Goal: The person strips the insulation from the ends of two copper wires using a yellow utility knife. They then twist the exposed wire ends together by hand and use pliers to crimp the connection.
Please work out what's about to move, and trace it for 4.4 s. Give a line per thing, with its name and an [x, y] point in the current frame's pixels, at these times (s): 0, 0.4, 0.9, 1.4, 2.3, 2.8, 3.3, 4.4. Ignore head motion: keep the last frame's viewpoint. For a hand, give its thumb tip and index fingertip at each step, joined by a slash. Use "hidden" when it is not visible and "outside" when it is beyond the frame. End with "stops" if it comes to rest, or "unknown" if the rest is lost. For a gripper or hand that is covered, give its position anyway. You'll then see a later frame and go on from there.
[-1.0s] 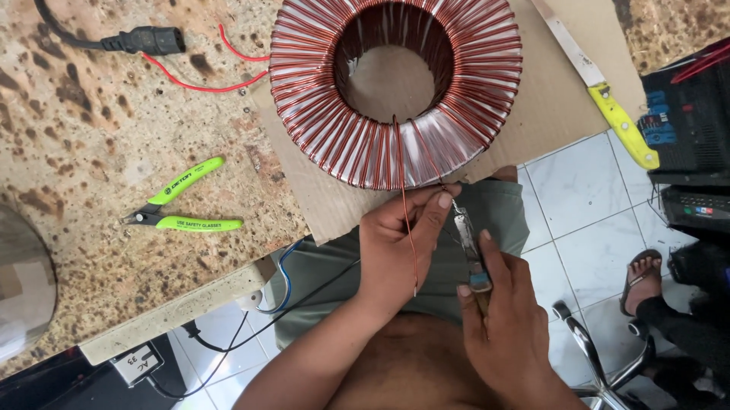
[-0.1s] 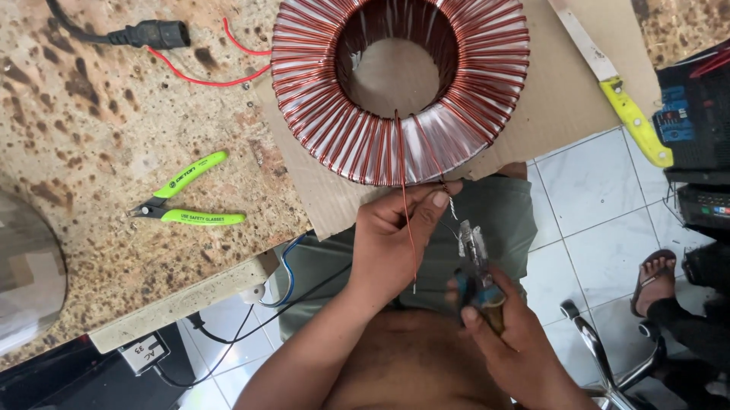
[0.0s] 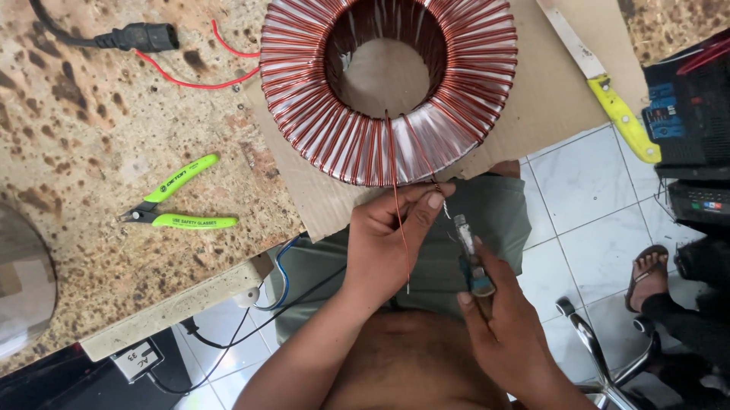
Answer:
pliers with blue and yellow handles: [474, 266] [463, 258] [464, 256] [463, 263] [469, 276] [479, 236] [475, 239] [477, 264]
left hand: [438, 196]/[449, 187] [441, 196]/[453, 188] [442, 194]/[453, 189] [440, 195]/[453, 190] [438, 195]/[450, 190] [437, 216]/[438, 181] [418, 198]/[407, 241] [432, 195]/[445, 183]
right hand: [465, 293]/[480, 239] [450, 281]/[468, 229] [451, 277]/[468, 228] [452, 285]/[469, 234] [461, 302]/[452, 288] [478, 264]/[488, 200] [471, 262]/[474, 210] [472, 287]/[492, 227]

